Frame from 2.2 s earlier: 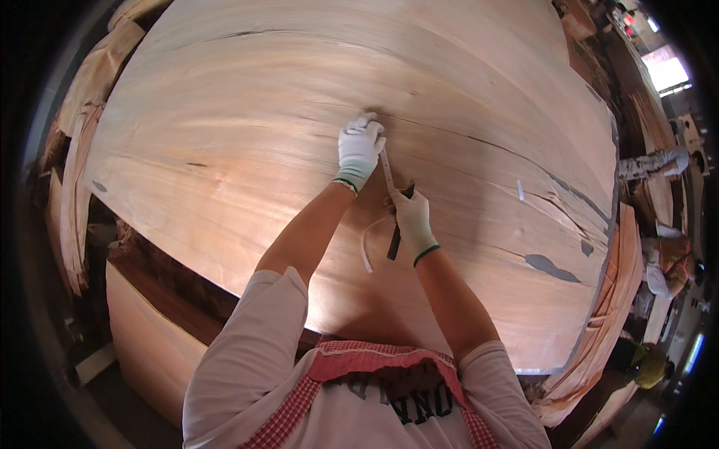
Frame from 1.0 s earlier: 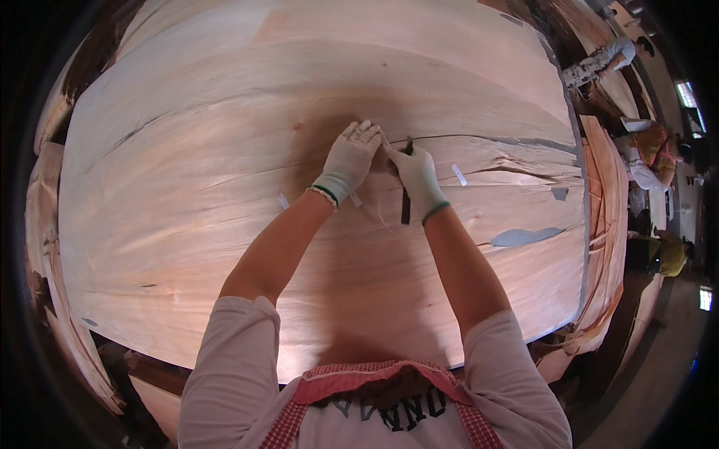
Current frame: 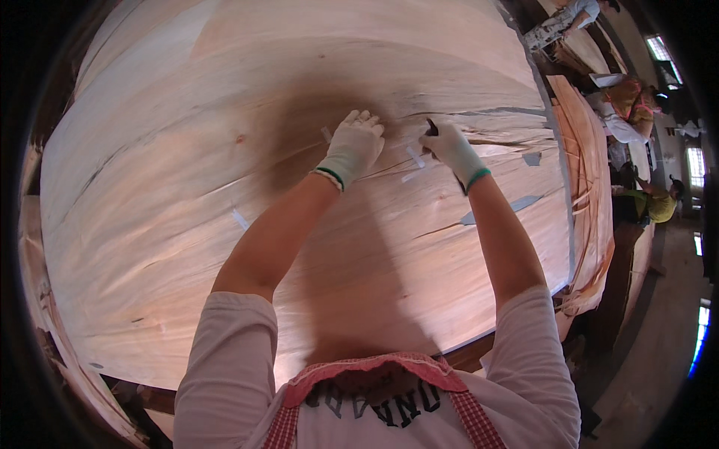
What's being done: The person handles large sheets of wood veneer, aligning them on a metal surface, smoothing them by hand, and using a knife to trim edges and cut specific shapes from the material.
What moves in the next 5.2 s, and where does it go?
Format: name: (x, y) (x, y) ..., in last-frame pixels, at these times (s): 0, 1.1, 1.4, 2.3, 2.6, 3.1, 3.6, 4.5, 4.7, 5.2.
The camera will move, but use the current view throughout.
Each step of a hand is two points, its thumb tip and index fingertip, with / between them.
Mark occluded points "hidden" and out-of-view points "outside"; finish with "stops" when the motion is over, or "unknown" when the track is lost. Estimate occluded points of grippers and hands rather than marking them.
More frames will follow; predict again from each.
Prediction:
large pale cracked veneer sheet: (281, 196) (281, 196) (281, 196) (210, 184) (219, 166) (226, 169) (227, 167) (269, 147) stops
left hand: (379, 145)/(381, 124) (203, 375)/(190, 371) (220, 386)/(216, 382) (189, 361)/(186, 361) (186, 366)/(182, 370) (165, 352)/(164, 351) (163, 350)/(164, 351) (163, 372)/(166, 369) (189, 372)/(180, 369) (508, 291)/(507, 280)
right hand: (417, 140)/(421, 143) (459, 365)/(453, 361) (442, 328)/(438, 324) (417, 327)/(412, 334) (425, 321)/(419, 328) (420, 328)/(420, 335) (420, 326)/(416, 328) (426, 358)/(424, 359) (476, 351)/(471, 350) (561, 321)/(553, 321)

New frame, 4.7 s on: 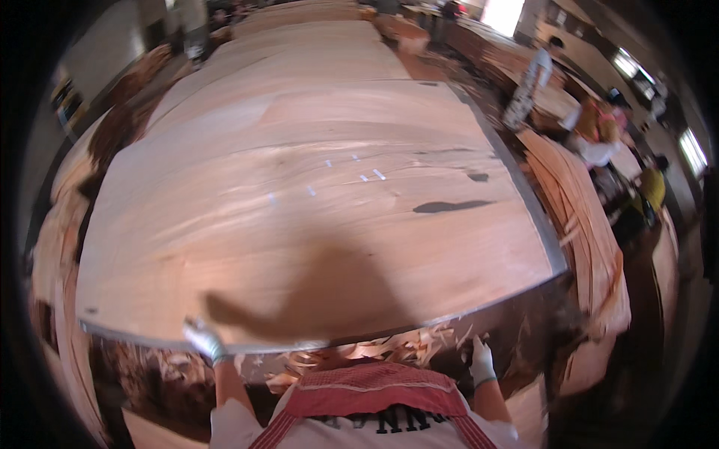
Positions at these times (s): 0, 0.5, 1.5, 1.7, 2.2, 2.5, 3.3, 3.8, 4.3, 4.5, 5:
dark-handled knife: hidden hidden (583, 255) (578, 250) (558, 193) (512, 141) (446, 111) (448, 109) (448, 111) (452, 109) (462, 106)
large pale cracked veneer sheet: (286, 193) (286, 193) (286, 193) (286, 193) (323, 197) (301, 206) (287, 225) (314, 221) (305, 223) stops
left hand: (196, 323)/(189, 320) (475, 255)/(470, 245) (670, 227)/(670, 224) (655, 208)/(652, 206) (533, 205)/(527, 203) (521, 211)/(515, 212) (510, 226)/(511, 237) (536, 256)/(537, 260) (527, 271)/(527, 270) (528, 272)/(529, 269) (533, 238)/(535, 243)
right hand: (473, 338)/(468, 339) (558, 296)/(551, 301) (579, 255)/(576, 259) (574, 241)/(570, 245) (547, 182)/(545, 186) (502, 130)/(500, 134) (438, 104)/(437, 103) (441, 103)/(444, 105) (441, 106)/(444, 107) (443, 106)/(446, 106) (459, 109)/(459, 107)

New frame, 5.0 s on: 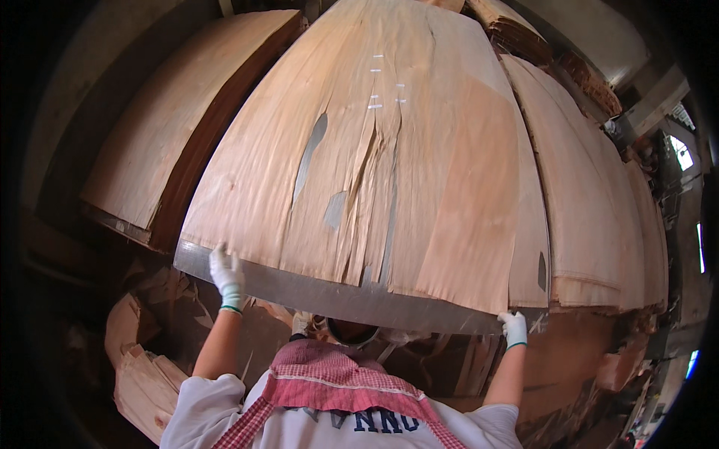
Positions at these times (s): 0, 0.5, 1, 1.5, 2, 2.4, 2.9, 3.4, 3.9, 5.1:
dark-handled knife: (507, 321) (432, 238) (405, 267) (384, 290) (391, 289) (404, 280) (400, 283) (401, 285) (405, 287) (282, 309)
reddish veneer patch piece: (477, 185) (478, 181) (408, 178) (353, 169) (357, 173) (365, 171) (364, 170) (357, 183) (356, 189) (379, 233)
left hand: (232, 253)/(224, 245) (408, 204)/(410, 191) (373, 165)/(375, 170) (287, 188)/(291, 190) (297, 195)/(298, 197) (305, 193)/(303, 195) (299, 195)/(294, 194) (298, 195)/(292, 190) (295, 193)/(295, 187) (178, 213)/(182, 204)
right hand: (502, 313)/(505, 314) (427, 237)/(434, 232) (390, 261)/(406, 261) (371, 287)/(375, 289) (386, 284)/(391, 286) (397, 276)/(402, 280) (391, 277)/(400, 284) (388, 279)/(398, 287) (392, 280)/(404, 286) (288, 297)/(291, 296)

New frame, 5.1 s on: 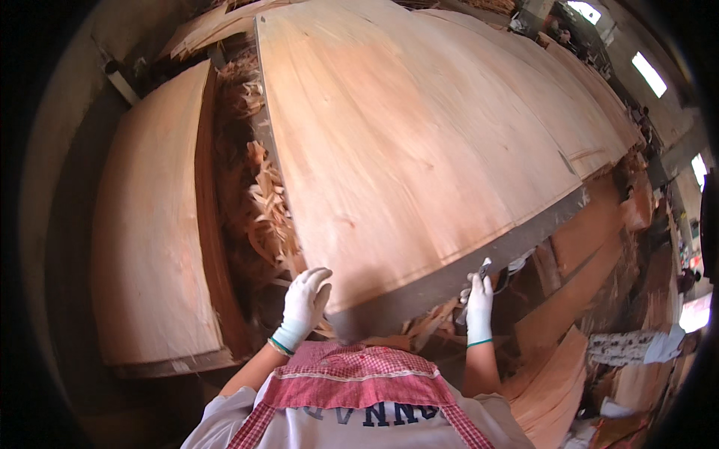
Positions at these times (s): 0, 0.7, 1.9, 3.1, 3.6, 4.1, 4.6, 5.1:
dark-handled knife: (474, 290) (426, 178) (356, 63) (396, 186) (472, 315) (414, 221) (367, 71) (387, 81)
left hand: (327, 286)/(327, 274) (338, 189)/(343, 180) (351, 64)/(357, 59) (402, 153)/(417, 147) (404, 165)/(415, 161) (367, 85)/(369, 75) (355, 71)/(360, 55) (373, 68)/(379, 64)
right hand: (476, 276)/(471, 276) (420, 181)/(422, 189) (355, 68)/(356, 72) (394, 192)/(398, 195) (468, 309)/(471, 311) (415, 217)/(422, 214) (368, 73)/(374, 76) (390, 84)/(395, 85)

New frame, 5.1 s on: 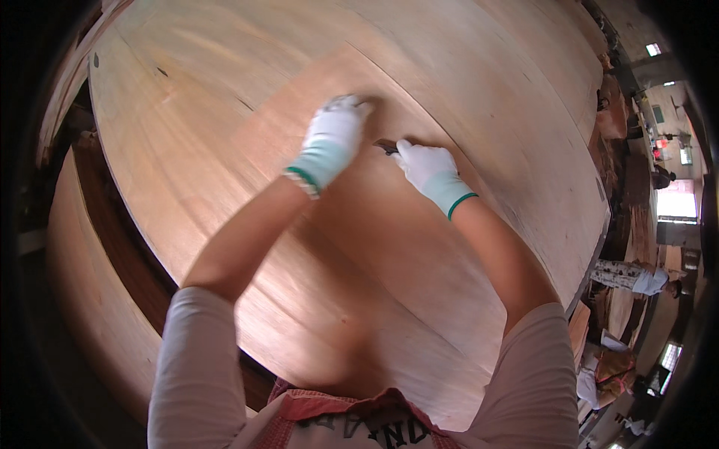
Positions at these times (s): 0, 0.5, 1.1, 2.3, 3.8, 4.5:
dark-handled knife: (389, 147) (402, 102) (436, 126) (499, 215) (548, 314) (511, 299)
left hand: (349, 125)/(358, 107) (370, 104)/(377, 80) (383, 106)/(372, 74) (479, 210)/(494, 190) (507, 244)/(514, 227) (428, 133)/(435, 127)
right hand: (400, 158)/(408, 155) (402, 115)/(410, 119) (431, 132)/(442, 141) (503, 226)/(504, 226) (546, 316)/(548, 314) (509, 301)/(516, 298)

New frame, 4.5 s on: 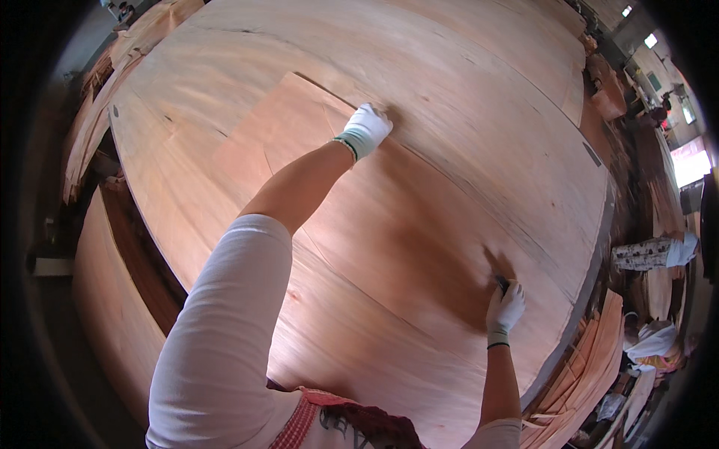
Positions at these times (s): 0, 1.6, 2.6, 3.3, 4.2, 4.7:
dark-handled knife: (502, 285) (391, 231) (279, 181) (275, 189) (323, 180) (323, 180)
jagged reddish veneer offcut: (281, 129) (269, 196) (186, 128) stops
left hand: (369, 132)/(377, 127) (252, 146)/(252, 130) (283, 157)/(287, 156) (283, 157)/(287, 154) (266, 164)/(276, 152) (261, 171)/(266, 171)
right hand: (500, 288)/(508, 284) (383, 235)/(395, 239) (275, 191)/(285, 197) (267, 201)/(276, 202) (311, 196)/(326, 190) (310, 196)/(328, 191)

